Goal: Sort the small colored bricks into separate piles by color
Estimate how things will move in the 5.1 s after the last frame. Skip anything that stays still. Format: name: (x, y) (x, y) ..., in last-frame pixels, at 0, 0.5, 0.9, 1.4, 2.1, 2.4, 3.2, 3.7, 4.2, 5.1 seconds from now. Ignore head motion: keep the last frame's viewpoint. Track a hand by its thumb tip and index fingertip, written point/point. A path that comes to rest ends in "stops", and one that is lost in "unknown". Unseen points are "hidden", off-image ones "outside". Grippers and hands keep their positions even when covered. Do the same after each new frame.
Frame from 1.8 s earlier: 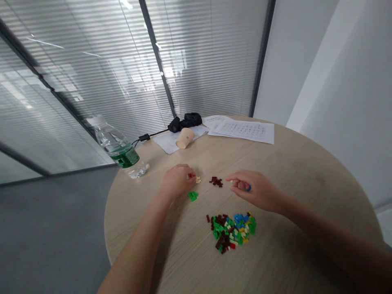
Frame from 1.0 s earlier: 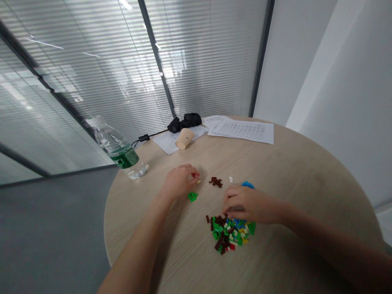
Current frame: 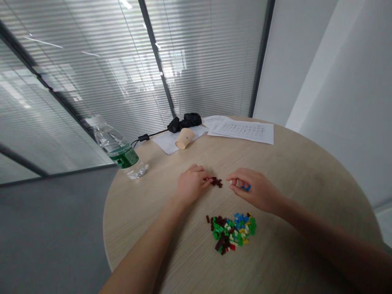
small blue brick: (236, 216) (236, 216) (235, 215) (233, 212) (241, 178) (246, 181) (246, 182) hidden hidden hidden
small blue brick: hidden hidden hidden hidden hidden hidden (238, 218) (237, 218) (231, 196) (246, 181)
left hand: (212, 180)/(210, 182) (212, 180)/(212, 180) (211, 181)/(211, 181) (205, 175)/(206, 175) (210, 182)/(213, 180) (207, 178)/(209, 176) (208, 178)/(209, 179) (210, 179)/(212, 181) (214, 177)/(216, 180) (217, 200)/(221, 201)
right hand: (233, 185)/(227, 183) (232, 189)/(230, 192) (236, 211)/(235, 216) (235, 210)/(235, 213) (246, 178)/(242, 179) (251, 180)/(249, 183) (248, 176)/(248, 182) (241, 216)/(240, 222) (233, 195)/(233, 199) (249, 178)/(248, 184)

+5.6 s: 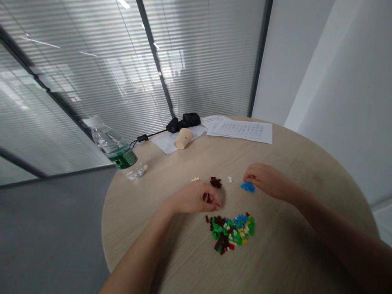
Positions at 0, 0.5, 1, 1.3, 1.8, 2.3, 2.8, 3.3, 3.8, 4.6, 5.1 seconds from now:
oblong brown brick: (207, 219) (207, 219) (207, 219) (208, 220) (209, 220) (209, 224) (214, 182) (214, 182) hidden hidden hidden
small brown brick: hidden hidden hidden hidden hidden hidden (223, 219) (222, 217) (224, 207) (213, 180) (213, 181)
left hand: (217, 210)/(219, 211) (214, 211)/(220, 212) (209, 223)/(221, 224) (205, 226)/(213, 221) (204, 227)/(212, 223) (206, 227)/(207, 227) (213, 180)/(213, 181) (212, 181)/(212, 182) (219, 185)/(217, 192) (213, 180)/(214, 181) (212, 180)/(212, 180)
right hand: (247, 177)/(245, 184) (227, 214)/(226, 218) (225, 226)/(222, 225) (227, 218)/(224, 221) (227, 213)/(226, 216) (227, 210)/(227, 214) (229, 199)/(229, 203) (225, 215)/(222, 218) (225, 205)/(226, 208) (231, 184)/(224, 184) (229, 185)/(224, 186)

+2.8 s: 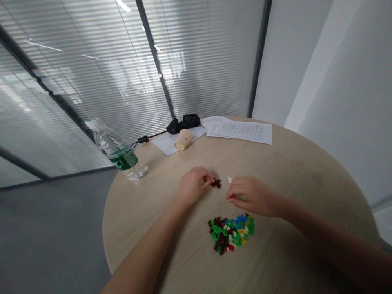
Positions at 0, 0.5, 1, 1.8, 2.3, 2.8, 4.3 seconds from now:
small brown brick: (223, 219) (222, 217) (224, 207) (213, 181) (214, 181) (215, 182) hidden
small green brick: hidden hidden hidden hidden (227, 221) (227, 221) (227, 194)
left hand: (213, 181)/(213, 181) (212, 182)/(213, 182) (219, 186)/(217, 192) (213, 181)/(214, 181) (212, 181)/(212, 181) (212, 181)/(215, 181) (226, 194)/(224, 198)
right hand: (229, 199)/(229, 203) (225, 215)/(223, 218) (225, 206)/(226, 208) (230, 184)/(224, 184) (229, 186)/(224, 187) (229, 212)/(227, 217) (229, 194)/(231, 198)

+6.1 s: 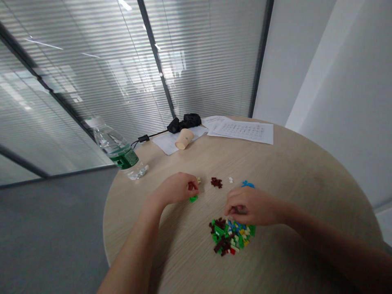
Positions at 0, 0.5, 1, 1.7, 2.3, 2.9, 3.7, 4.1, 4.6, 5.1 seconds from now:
small blue brick: (230, 223) (230, 224) (230, 223) (248, 187) (248, 186) (248, 186) hidden hidden hidden hidden
small brown brick: hidden hidden hidden (223, 223) (222, 224) (224, 226) (219, 206) (216, 183) (216, 183) hidden
left hand: (195, 192)/(196, 194) (212, 200)/(215, 201) (218, 215)/(225, 218) (221, 222)/(229, 224) (219, 226)/(223, 228) (220, 230)/(225, 230) (215, 204)/(220, 207) (213, 181)/(215, 184) stops
right hand: (232, 215)/(230, 220) (230, 223)/(230, 224) (234, 216)/(233, 218) (251, 183)/(251, 187) (233, 196)/(234, 200) (234, 219)/(232, 224) (232, 202)/(231, 205) (233, 199)/(232, 202) (226, 222)/(222, 227) (228, 223)/(227, 226)

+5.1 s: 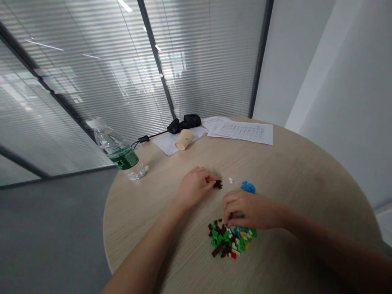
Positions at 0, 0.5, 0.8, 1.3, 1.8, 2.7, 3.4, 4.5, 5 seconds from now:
small brown brick: (225, 225) (228, 191) (216, 182) (218, 182) (217, 182) hidden hidden hidden hidden
small brown brick: hidden hidden (223, 225) (223, 225) (222, 223) (224, 191) (215, 183) hidden hidden
small brown brick: hidden (220, 220) (220, 220) (220, 220) (220, 220) (220, 220) (220, 220) (225, 188) (223, 183)
left hand: (214, 181)/(215, 183) (229, 192)/(224, 201) (215, 181)/(216, 181) (215, 183)/(218, 178) (213, 178)/(215, 173) (225, 186)/(223, 199) (213, 181)/(215, 181) (224, 184)/(224, 193) (222, 183)/(222, 188)
right hand: (227, 223)/(227, 227) (227, 191)/(228, 194) (230, 187)/(227, 189) (228, 202)/(223, 207) (222, 220)/(221, 222) (227, 190)/(228, 192) (229, 193)/(224, 197) (228, 188)/(228, 190) (229, 186)/(228, 187)

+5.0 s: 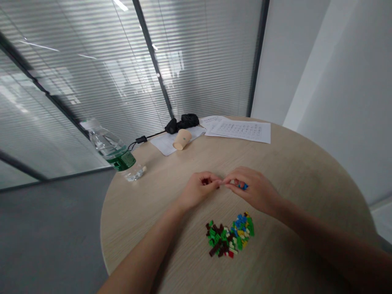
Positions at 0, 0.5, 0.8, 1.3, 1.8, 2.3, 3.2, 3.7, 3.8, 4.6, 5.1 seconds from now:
small brown brick: (221, 225) (221, 225) (221, 225) (221, 219) (223, 187) (211, 180) (212, 180) hidden hidden hidden hidden
small green brick: hidden hidden hidden (212, 222) (212, 222) (212, 222) (215, 223) (223, 191) (222, 193) (192, 195) (193, 197)
left hand: (220, 183)/(219, 187) (212, 182)/(213, 181) (212, 181)/(213, 181) (212, 176)/(213, 180) (223, 187)/(224, 189) (210, 180)/(212, 179) (210, 175)/(213, 176) (222, 192)/(223, 194) (223, 193)/(223, 195) (189, 197)/(190, 198) (190, 193)/(188, 195)
right hand: (226, 185)/(226, 186) (224, 195)/(222, 199) (223, 221)/(221, 226) (221, 214)/(222, 218) (226, 187)/(226, 189) (228, 186)/(224, 187) (217, 221)/(218, 223) (224, 191)/(224, 193) (224, 193)/(224, 194) (243, 211)/(243, 215) (240, 213)/(238, 213)

